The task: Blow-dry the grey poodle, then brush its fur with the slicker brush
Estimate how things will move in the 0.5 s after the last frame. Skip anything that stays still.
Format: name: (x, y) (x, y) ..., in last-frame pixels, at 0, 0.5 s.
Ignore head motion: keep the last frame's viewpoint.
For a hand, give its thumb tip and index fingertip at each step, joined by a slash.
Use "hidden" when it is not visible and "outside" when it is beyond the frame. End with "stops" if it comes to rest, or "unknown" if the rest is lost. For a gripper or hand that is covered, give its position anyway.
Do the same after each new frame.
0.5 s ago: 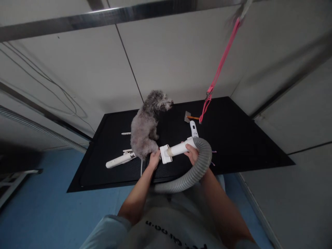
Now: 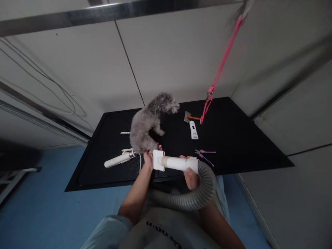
white blow-dryer nozzle with grey hose: (175, 163) (172, 152)
left hand: (148, 145)/(156, 142) (136, 138)/(147, 134)
right hand: (186, 167)/(188, 158) (181, 164)/(180, 148)

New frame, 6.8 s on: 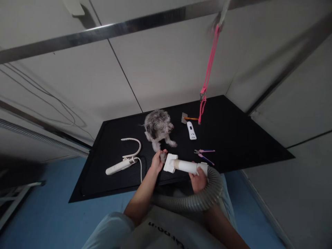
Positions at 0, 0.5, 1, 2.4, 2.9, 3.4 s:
white blow-dryer nozzle with grey hose: (185, 166) (184, 165) (185, 163) (186, 161) (185, 162) (185, 159)
left hand: (161, 149)/(162, 152) (162, 149)/(162, 151) (161, 148)/(165, 150) (159, 156)/(162, 161) (161, 157)/(162, 158) (160, 150)/(162, 152)
right hand: (197, 167)/(198, 163) (197, 165)/(200, 162) (198, 163)/(200, 161) (200, 161)/(200, 159) stops

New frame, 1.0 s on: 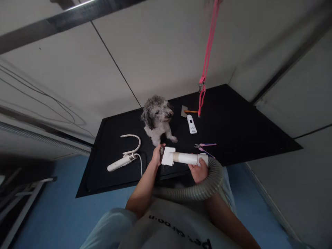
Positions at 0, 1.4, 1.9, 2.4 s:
left hand: (161, 143)/(165, 145) (159, 152)/(162, 156) (161, 152)/(162, 154) (160, 145)/(162, 148)

